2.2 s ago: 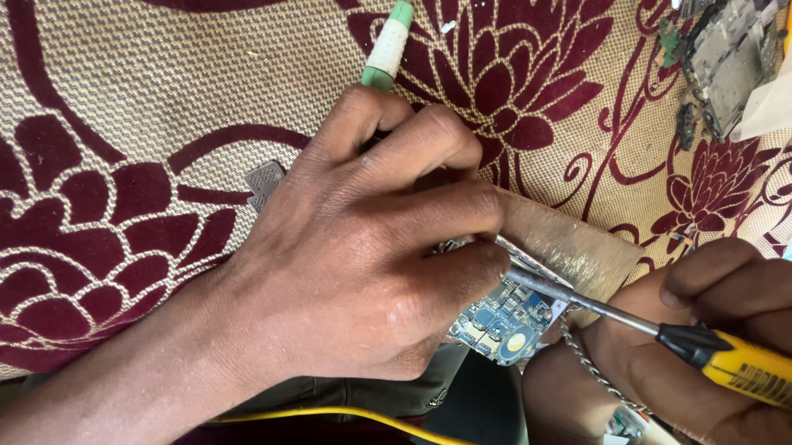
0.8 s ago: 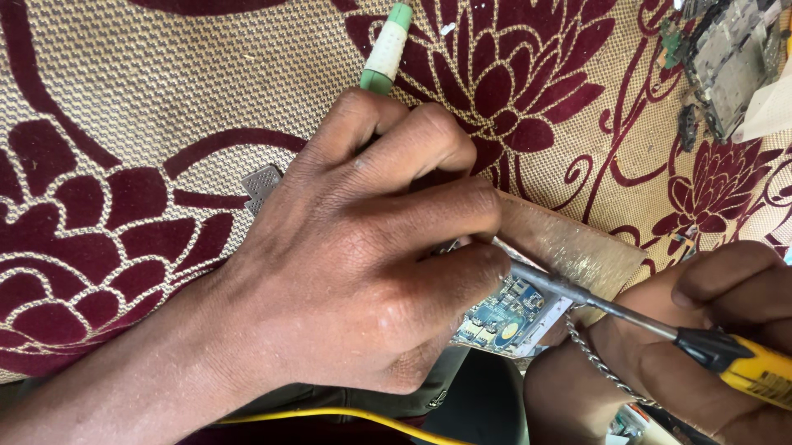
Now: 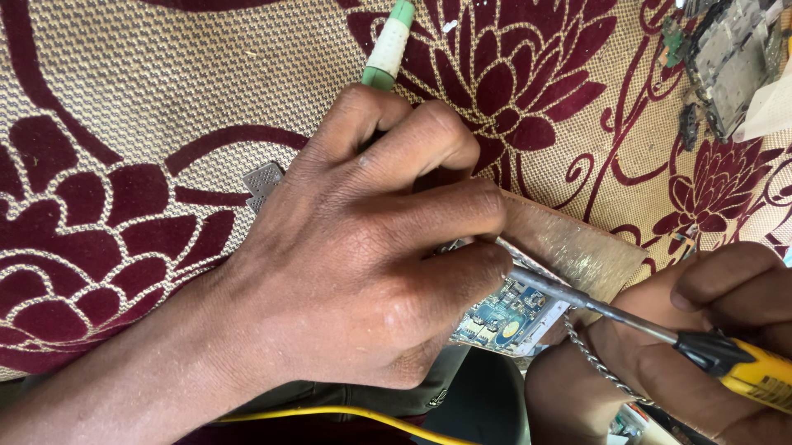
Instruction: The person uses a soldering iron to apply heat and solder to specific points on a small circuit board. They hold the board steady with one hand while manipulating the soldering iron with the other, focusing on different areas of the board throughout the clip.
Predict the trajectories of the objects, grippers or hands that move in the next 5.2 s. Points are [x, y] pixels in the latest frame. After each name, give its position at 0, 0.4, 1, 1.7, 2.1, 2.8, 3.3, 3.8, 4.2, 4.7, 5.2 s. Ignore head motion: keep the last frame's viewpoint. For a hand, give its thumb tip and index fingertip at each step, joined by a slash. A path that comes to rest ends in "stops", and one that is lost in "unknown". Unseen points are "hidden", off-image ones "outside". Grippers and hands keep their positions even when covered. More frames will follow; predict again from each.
yellow soldering iron: [723, 355] [719, 356] [707, 351] [717, 352] [715, 352] [704, 345] [718, 351] [723, 359] [713, 363] [706, 365] [720, 368]
blue circuit board: [495, 315] [493, 316] [496, 317] [492, 315] [491, 314] [490, 314] [490, 316] [496, 319] [500, 330] [518, 331] [540, 331]
left hand: [469, 301]/[475, 269] [464, 304]/[468, 272] [463, 300]/[472, 269] [462, 300]/[474, 270] [460, 297]/[473, 272] [451, 299]/[463, 271] [461, 282]/[469, 270] [473, 294]/[484, 269] [495, 297]/[511, 276] [500, 279]/[524, 279] [503, 282]/[522, 295]
right hand: [705, 334]/[691, 362] [725, 315]/[706, 343] [608, 298]/[664, 360] [664, 314]/[678, 366] [678, 310]/[685, 361] [623, 361]/[645, 365] [668, 333]/[695, 372] [701, 339]/[673, 370] [660, 274]/[658, 346] [603, 328]/[691, 372] [649, 357]/[786, 381]

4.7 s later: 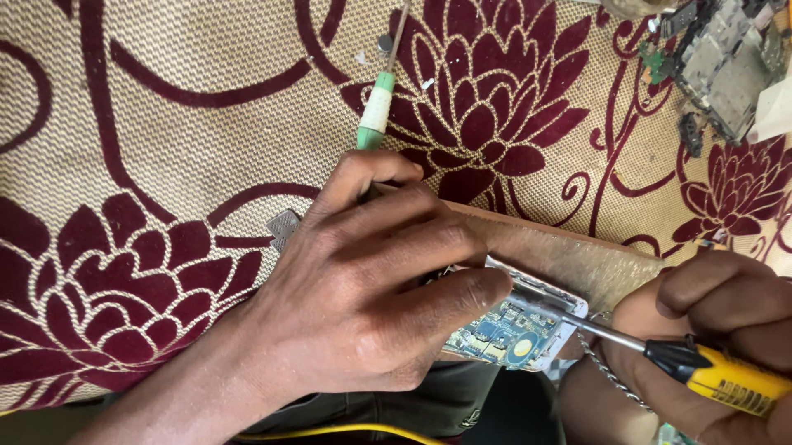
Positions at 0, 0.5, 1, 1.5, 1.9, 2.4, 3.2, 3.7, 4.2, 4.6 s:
yellow soldering iron: [691, 363] [701, 366] [719, 370] [758, 376] [787, 392] outside [750, 366] [777, 371] [700, 365] [688, 350]
blue circuit board: [495, 334] [517, 334] [544, 339] [557, 345] [558, 351] [548, 346] [559, 338] [555, 336] [548, 334] [555, 327]
left hand: [481, 291]/[497, 290] [485, 293]/[497, 304] [473, 275]/[525, 292] [486, 267]/[536, 299] [498, 275]/[535, 290] [491, 278]/[536, 288] [490, 251]/[532, 285] [498, 256]/[529, 279] [478, 257]/[522, 282] [485, 263]/[529, 279]
right hand: [594, 332]/[679, 371] [638, 358]/[758, 376] [789, 384]/outside outside outside outside outside outside [753, 359]/[764, 375] [761, 360]/[762, 357]

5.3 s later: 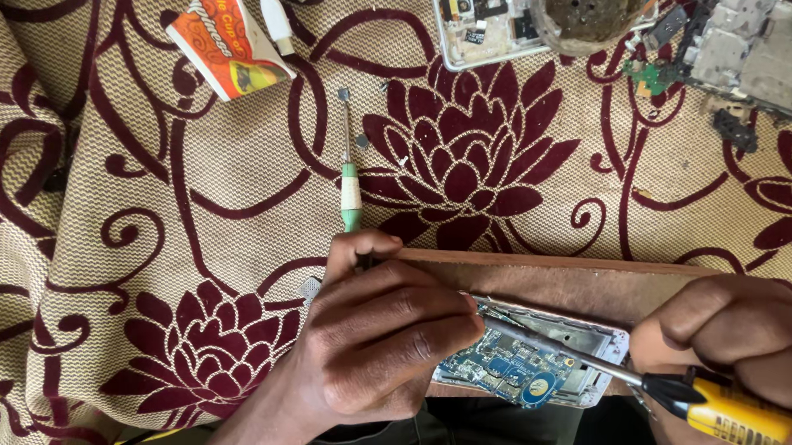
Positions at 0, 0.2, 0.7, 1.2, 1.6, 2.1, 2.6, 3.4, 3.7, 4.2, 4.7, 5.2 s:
yellow soldering iron: [695, 400] [695, 401] [693, 401] [685, 409] [689, 413] [687, 400] [694, 400] [690, 392] [695, 397] [717, 397] [700, 404] [693, 398]
right hand: [729, 380]/[722, 380] [730, 393]/[736, 387] [715, 393]/[738, 387] [736, 443]/outside [766, 443]/[771, 442] [767, 416]/[739, 410] outside/[742, 395] [759, 395]/[733, 398] [756, 389]/[735, 392] [759, 393]/[736, 390] [780, 425]/[766, 417] [766, 406]/[756, 400]

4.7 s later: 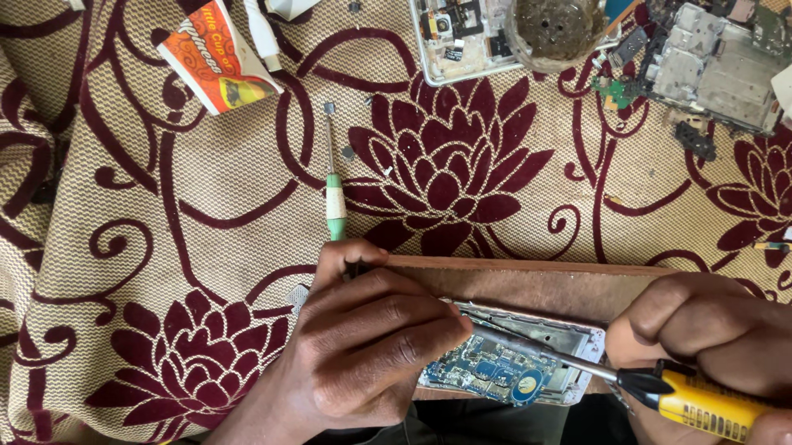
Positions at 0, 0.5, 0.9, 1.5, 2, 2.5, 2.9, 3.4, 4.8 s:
yellow soldering iron: [668, 393] [663, 388] [663, 393] [660, 392] [674, 399] [693, 389] [696, 392] [698, 392] outside
left hand: [439, 324]/[461, 334] [441, 322]/[464, 330] [442, 323]/[461, 327] [445, 319]/[462, 328] [433, 320]/[457, 330] [419, 324]/[452, 318] [424, 341]/[459, 325] [446, 325]/[460, 324] [464, 321]/[466, 309]
right hand: [738, 408]/[728, 402] [726, 392]/[719, 387] [715, 379]/[710, 374] [705, 380]/[707, 370] [716, 380]/[719, 369] [725, 379]/[727, 366] [729, 380]/[732, 361] [727, 379]/[734, 359] [750, 399]/[765, 383]

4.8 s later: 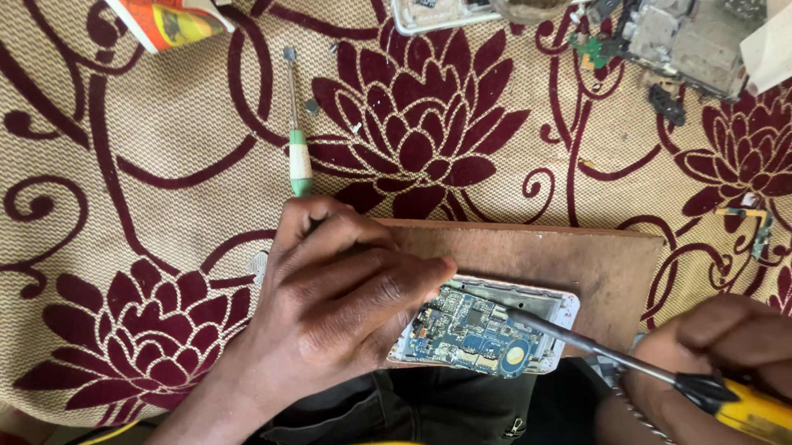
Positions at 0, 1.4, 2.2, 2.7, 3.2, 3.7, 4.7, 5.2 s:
yellow soldering iron: [724, 399] [639, 359] [635, 367] [635, 373] [639, 381] [637, 381] [640, 376] [645, 376]
blue circuit board: [469, 334] [435, 332] [435, 338] [430, 335] [422, 331] [422, 329] [440, 333] [440, 335]
left hand: [438, 287]/[440, 273] [432, 300]/[432, 250] [420, 294]/[434, 259] [418, 287]/[434, 260] [420, 290]/[435, 261] [417, 286]/[432, 255] [423, 307]/[434, 278] [421, 306]/[432, 279]
right hand: [708, 349]/[720, 333] [653, 314]/[695, 299] [711, 355]/[677, 377] [714, 370]/[677, 374] [675, 378]/[673, 371] [661, 386]/[684, 354] [670, 382]/[669, 366] [733, 380]/[686, 370]

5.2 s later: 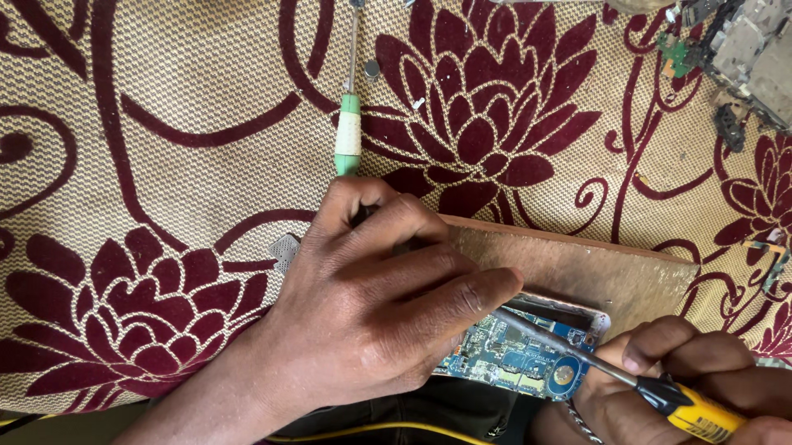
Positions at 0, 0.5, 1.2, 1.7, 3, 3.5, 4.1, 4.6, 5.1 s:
yellow soldering iron: [678, 403] [683, 402] [696, 411] [704, 412] [676, 421] [676, 424] [667, 416] [675, 424] [668, 420]
blue circuit board: [515, 352] [514, 352] [495, 346] [496, 346] [500, 350] [499, 346] [497, 350] stops
left hand: [487, 316]/[513, 290] [489, 313]/[510, 288] [487, 303]/[500, 279] [485, 307]/[504, 281] [466, 315]/[515, 276] [468, 311]/[522, 274] [462, 315]/[508, 282] [469, 313]/[509, 277] [477, 314]/[508, 278]
right hand: [780, 419]/[719, 401] [766, 420]/[726, 405] [760, 409]/[731, 395] [745, 413]/[740, 377] [702, 419]/[681, 404] [654, 368]/[634, 347] [685, 372]/[696, 383] [650, 357]/[686, 398] [592, 344]/[607, 380]

